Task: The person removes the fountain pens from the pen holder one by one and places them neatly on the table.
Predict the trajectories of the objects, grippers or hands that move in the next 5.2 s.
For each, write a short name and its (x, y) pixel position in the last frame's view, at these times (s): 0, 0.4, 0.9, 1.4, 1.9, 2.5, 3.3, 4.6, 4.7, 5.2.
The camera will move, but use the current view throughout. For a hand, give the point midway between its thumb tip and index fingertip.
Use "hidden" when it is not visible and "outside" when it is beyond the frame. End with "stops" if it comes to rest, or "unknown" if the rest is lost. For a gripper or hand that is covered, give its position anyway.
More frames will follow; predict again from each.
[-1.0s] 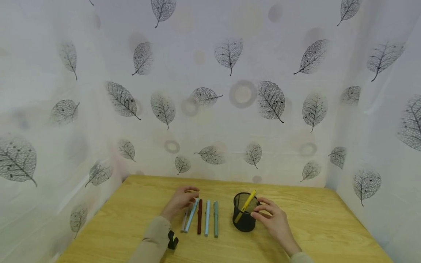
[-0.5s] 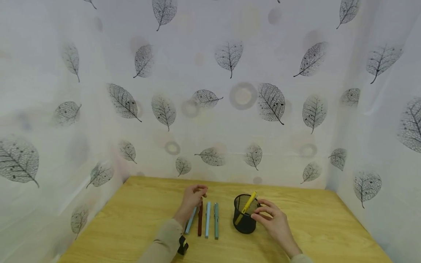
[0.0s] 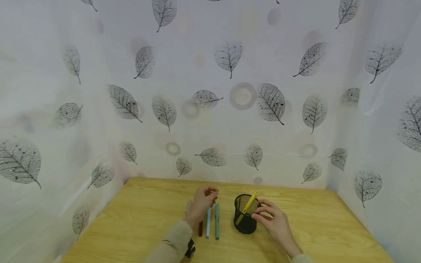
yellow fountain pen: (247, 208) (247, 208) (247, 208) (247, 208) (247, 208) (248, 207) (246, 208) (244, 202) (243, 200) (240, 197)
left hand: (218, 192) (227, 192) (237, 193) (246, 198) (252, 197) (257, 197) (255, 195) (249, 190) (248, 188) (244, 186)

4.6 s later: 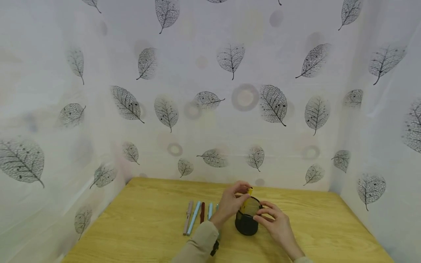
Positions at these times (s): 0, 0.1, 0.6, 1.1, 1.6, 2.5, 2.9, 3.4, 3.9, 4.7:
yellow fountain pen: (245, 203) (245, 202) (242, 198) (238, 192) (233, 190) (211, 198) (205, 198) (198, 200) (189, 203) (180, 213)
left hand: (251, 191) (249, 190) (246, 188) (238, 179) (230, 177) (211, 183) (203, 184) (195, 186) (188, 191) (182, 201)

